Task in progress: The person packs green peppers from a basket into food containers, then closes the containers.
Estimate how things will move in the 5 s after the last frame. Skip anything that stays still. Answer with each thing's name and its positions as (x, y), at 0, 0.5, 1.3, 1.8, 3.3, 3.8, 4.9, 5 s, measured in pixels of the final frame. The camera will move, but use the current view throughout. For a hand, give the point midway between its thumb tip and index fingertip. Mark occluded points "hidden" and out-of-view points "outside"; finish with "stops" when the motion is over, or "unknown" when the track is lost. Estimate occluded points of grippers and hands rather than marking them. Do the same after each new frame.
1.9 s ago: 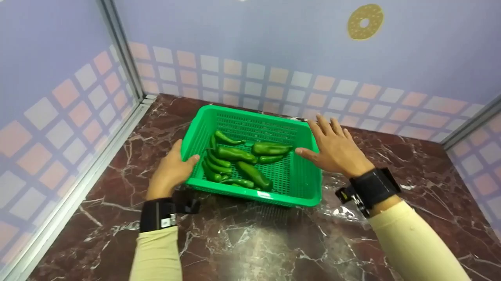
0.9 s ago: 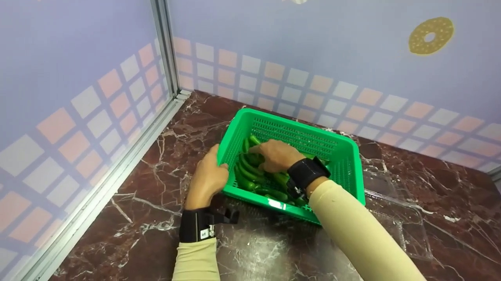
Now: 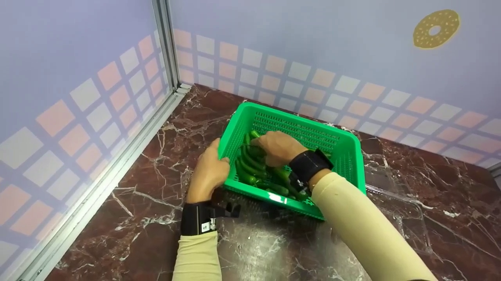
large green pepper: (259, 153) (267, 148) (286, 144) (301, 144) (372, 150) (385, 152) (408, 163) (409, 164)
right hand: (259, 150) (264, 143) (283, 139) (303, 145) (370, 151) (373, 151) (403, 166) (404, 166)

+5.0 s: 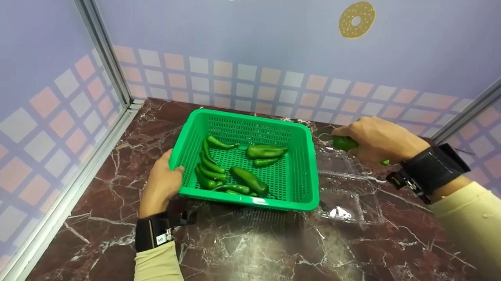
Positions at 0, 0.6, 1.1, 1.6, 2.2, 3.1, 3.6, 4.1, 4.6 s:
large green pepper: (350, 145) (354, 150) (353, 156) (349, 160) (346, 164) (348, 169) (348, 172) (348, 177) (347, 177)
right hand: (344, 148) (348, 154) (340, 150) (342, 161) (335, 161) (335, 165) (336, 173) (333, 174) (332, 178)

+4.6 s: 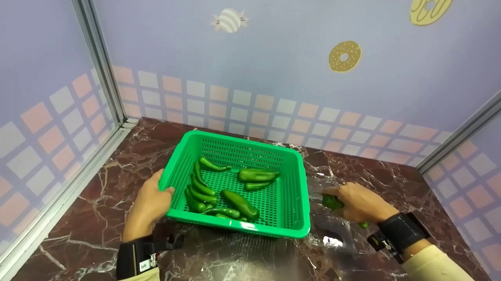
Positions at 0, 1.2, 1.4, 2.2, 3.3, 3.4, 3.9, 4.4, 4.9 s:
large green pepper: (337, 204) (337, 210) (337, 211) (336, 212) (335, 217) (335, 218) (334, 219) (333, 222) (331, 224)
right hand: (322, 204) (324, 206) (324, 207) (328, 212) (323, 217) stops

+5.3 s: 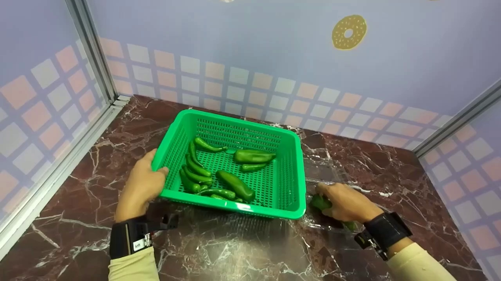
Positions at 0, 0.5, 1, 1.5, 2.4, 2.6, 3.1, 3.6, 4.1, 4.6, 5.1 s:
right hand: (317, 202) (316, 202) (317, 202) (316, 202) (313, 202) (315, 202) (315, 201) (326, 190) (314, 162) (272, 150) (235, 166)

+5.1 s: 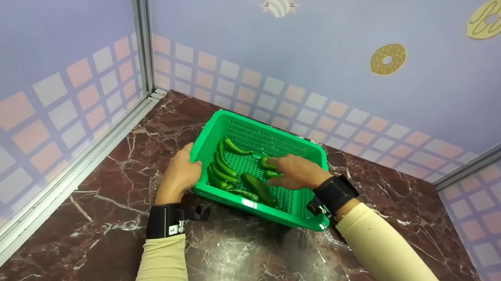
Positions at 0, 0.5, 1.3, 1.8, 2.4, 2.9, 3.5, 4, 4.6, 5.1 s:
large dark green pepper: (259, 190) (259, 190) (257, 187) (257, 184) (259, 184) (260, 183) (265, 182) (268, 181) (271, 180) (275, 179)
right hand: (263, 170) (247, 179) (243, 180) (242, 179) (245, 180) (245, 179) (250, 178) (252, 178) (254, 176) (257, 175)

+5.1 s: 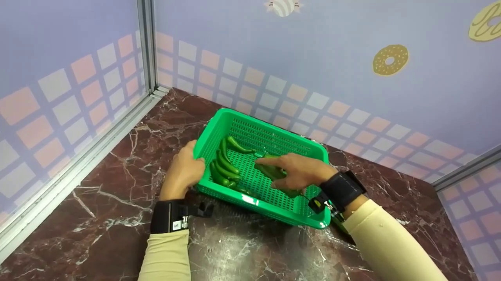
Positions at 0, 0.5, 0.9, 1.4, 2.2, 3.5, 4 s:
large dark green pepper: (278, 177) (280, 178) (281, 180) (281, 181) (290, 182) (302, 186) (306, 187)
right hand: (260, 173) (262, 173) (263, 174) (264, 176) (272, 176) (284, 179) (288, 179)

